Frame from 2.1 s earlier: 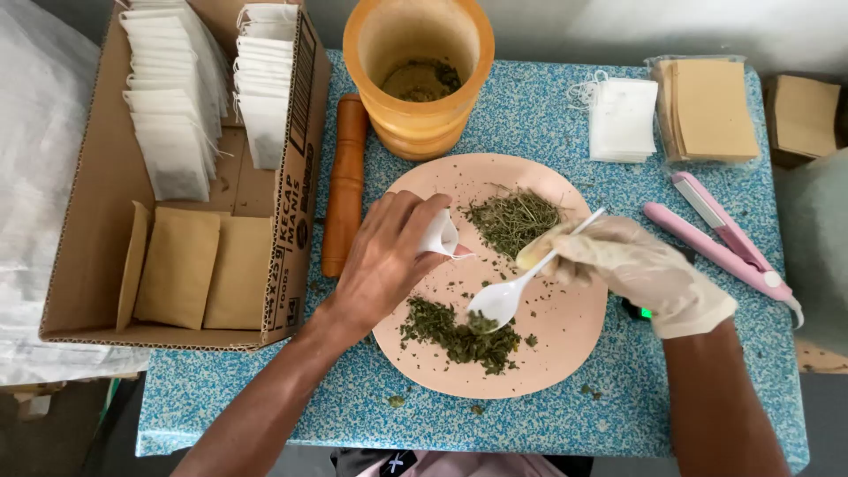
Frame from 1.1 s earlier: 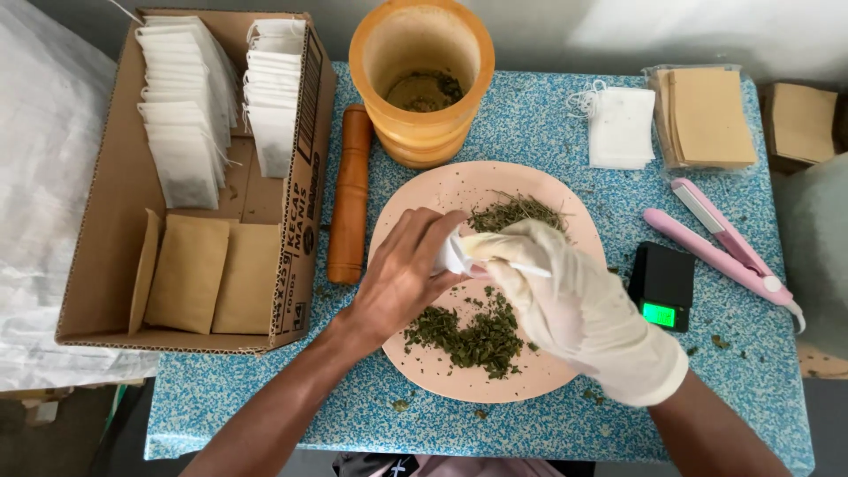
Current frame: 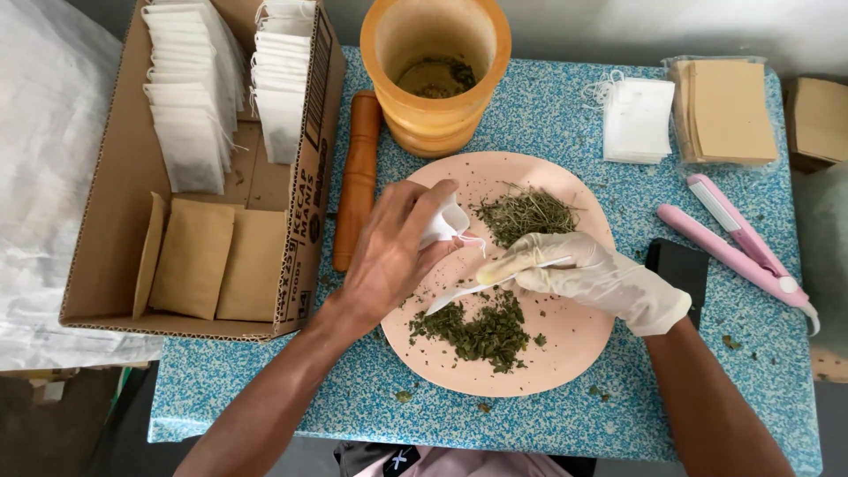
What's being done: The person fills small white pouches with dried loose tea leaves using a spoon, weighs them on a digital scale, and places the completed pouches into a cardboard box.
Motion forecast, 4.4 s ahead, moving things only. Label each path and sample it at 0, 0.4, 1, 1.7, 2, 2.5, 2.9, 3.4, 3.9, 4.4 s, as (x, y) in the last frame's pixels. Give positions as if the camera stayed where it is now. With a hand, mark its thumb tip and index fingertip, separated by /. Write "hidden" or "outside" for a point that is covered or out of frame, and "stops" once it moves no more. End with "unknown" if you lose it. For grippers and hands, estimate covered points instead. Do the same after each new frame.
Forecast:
small white drawstring tea pouch: (447, 221) (447, 223) (449, 224) (466, 247) (474, 241) (466, 232) (457, 219) (457, 220) (461, 225) (466, 232)
white plastic spoon: (480, 286) (493, 290) (523, 287) (545, 230) (537, 243) (535, 249) (556, 261) (529, 319) (524, 314) (601, 286)
left hand: (460, 240)/(455, 186) (463, 239)/(452, 186) (460, 242)/(453, 193) (493, 280)/(474, 214) (495, 269)/(483, 201) (485, 252)/(472, 199) (471, 238)/(459, 184) (472, 237)/(459, 186) (474, 243)/(463, 191) (479, 250)/(471, 197)
right hand: (512, 284)/(494, 266) (518, 280)/(494, 270) (561, 263)/(535, 264) (575, 224)/(542, 217) (537, 237)/(512, 229) (567, 285)/(547, 252) (591, 247)/(559, 255) (556, 303)/(534, 306) (549, 303)/(522, 308) (785, 303)/(628, 260)

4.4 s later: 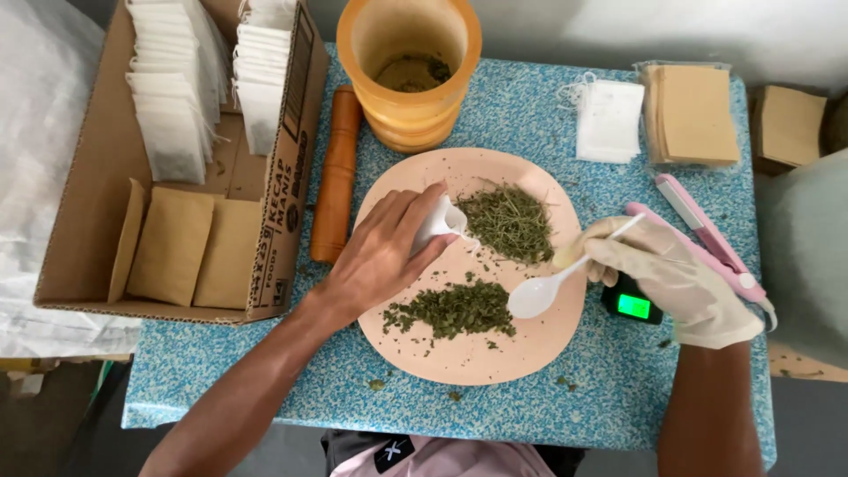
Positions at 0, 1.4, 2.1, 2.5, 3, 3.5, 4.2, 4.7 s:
small white drawstring tea pouch: (440, 223) (441, 221) (441, 219) (446, 227) (453, 242) (451, 241) (448, 233) (446, 223)
white plastic spoon: (563, 274) (532, 265) (514, 278) (533, 274) (559, 219) (521, 216) (519, 230) (556, 235)
left hand: (453, 240)/(445, 189) (452, 239)/(446, 197) (446, 236)/(449, 192) (455, 249)/(452, 197) (462, 265)/(460, 207) (465, 265)/(461, 208) (462, 256)/(455, 202) (457, 245)/(449, 196)
right hand: (726, 288)/(590, 250) (556, 252)/(527, 259) (537, 254)/(517, 262) (569, 252)/(538, 257) (609, 197)/(576, 200) (536, 223)/(510, 204) (539, 236)/(521, 222) (594, 202)/(564, 211)

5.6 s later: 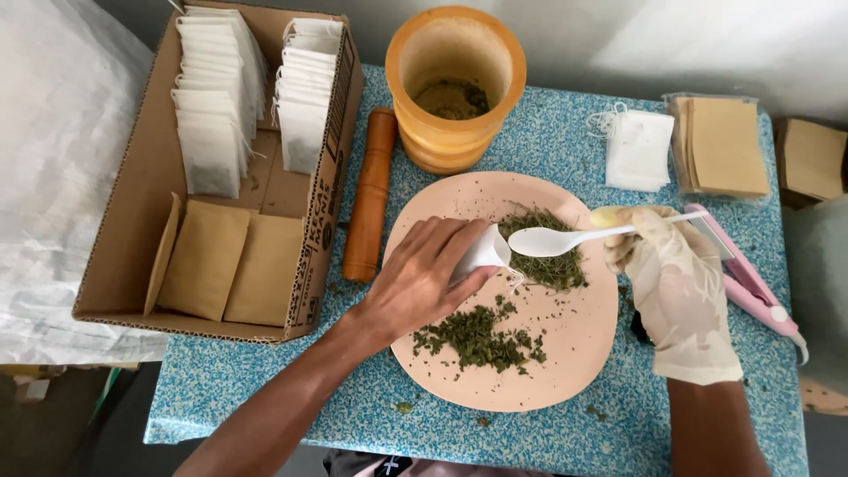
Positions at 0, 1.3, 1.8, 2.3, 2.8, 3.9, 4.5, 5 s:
white plastic spoon: (591, 235) (563, 250) (575, 250) (543, 288) (533, 305) (602, 241) (548, 241) (535, 252)
left hand: (493, 273)/(486, 224) (484, 261)/(476, 217) (483, 253)/(475, 212) (483, 255)/(477, 213) (484, 258)/(478, 217) (498, 278)/(492, 228) stops
right hand: (638, 216)/(624, 226) (612, 232)/(586, 234) (607, 254)/(579, 239) (585, 285)/(546, 280) (559, 305)/(530, 301) (659, 229)/(620, 229) (559, 243)/(529, 232) (547, 254)/(528, 240)

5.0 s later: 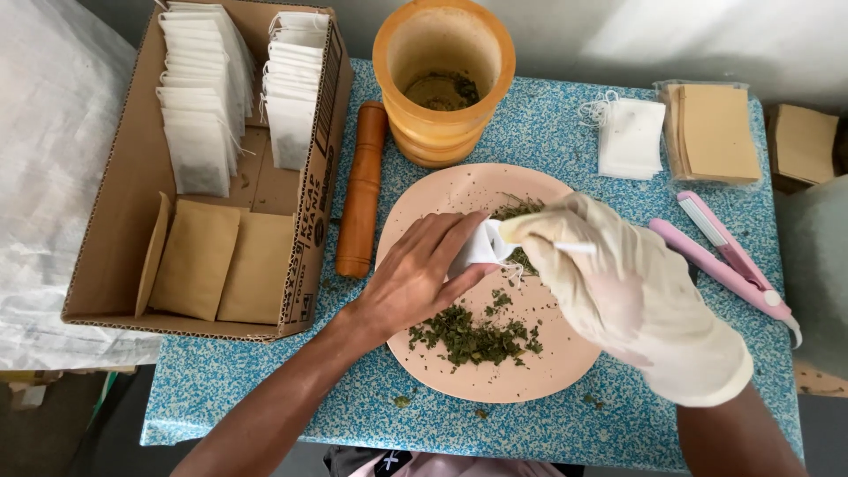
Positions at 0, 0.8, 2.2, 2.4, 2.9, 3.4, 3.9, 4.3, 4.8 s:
small white drawstring tea pouch: (477, 248) (465, 232) (467, 238) (467, 238) (468, 243) (479, 261) (482, 260) (474, 249) (465, 229)
white plastic spoon: (527, 242) (535, 272) (534, 305) (526, 302) (548, 297) (580, 244) (554, 258) (543, 291) (573, 252)
left hand: (492, 272)/(483, 214) (476, 250)/(468, 200) (478, 255)/(472, 209) (477, 256)/(471, 208) (480, 261)/(471, 211) (491, 283)/(488, 227) (493, 281)/(491, 227) (485, 268)/(479, 217) (471, 247)/(463, 200)
right hand: (539, 244)/(520, 230) (557, 251)/(531, 262) (542, 271)/(529, 280) (543, 278)/(525, 284) (575, 271)/(547, 282) (629, 224)/(602, 227) (576, 255)/(549, 249) (556, 318)/(558, 289) (597, 243)/(570, 239)

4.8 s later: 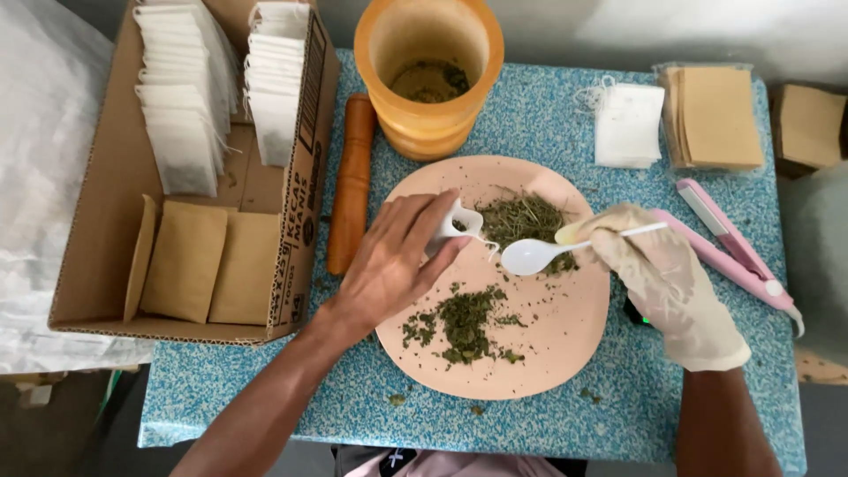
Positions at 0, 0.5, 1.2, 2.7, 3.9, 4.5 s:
small white drawstring tea pouch: (457, 225) (461, 230) (463, 233) (466, 252) (463, 246) (469, 241)
white plastic spoon: (568, 246) (546, 272) (524, 277) (566, 235) (519, 276) (570, 232)
left hand: (464, 244)/(455, 195) (469, 248)/(461, 201) (469, 249)/(465, 204) (482, 269)/(476, 219) (479, 264)/(473, 211) (480, 258)/(476, 202)
right hand: (593, 237)/(566, 233) (568, 261)/(537, 266) (676, 313)/(547, 267) (607, 224)/(579, 224) (532, 299)/(509, 265) (600, 249)/(577, 236)

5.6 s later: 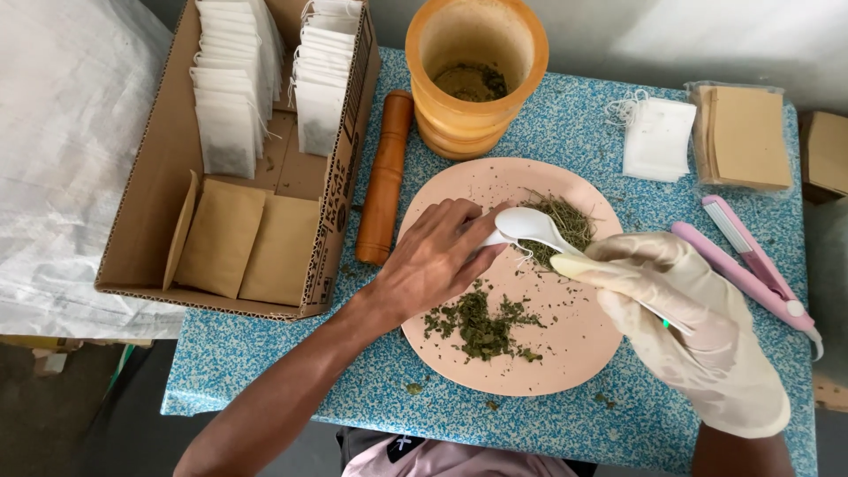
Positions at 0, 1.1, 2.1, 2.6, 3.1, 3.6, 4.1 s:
small white drawstring tea pouch: (496, 236) (495, 233) (485, 222) (497, 246) (523, 237) (523, 234) (482, 232)
white plastic spoon: (574, 253) (573, 253) (566, 276) (553, 285) (551, 281) (549, 276) (548, 272)
left hand: (500, 246)/(509, 206) (503, 248)/(510, 202) (494, 232)/(490, 184) (504, 254)/(495, 205) (496, 238)/(504, 231) (498, 239)/(504, 234) (496, 242)/(499, 206)
right hand: (600, 291)/(570, 262) (610, 287)/(588, 266) (574, 308)/(576, 270) (549, 301)/(558, 262) (516, 244)/(531, 232) (522, 238)/(534, 219) (543, 289)/(539, 271)

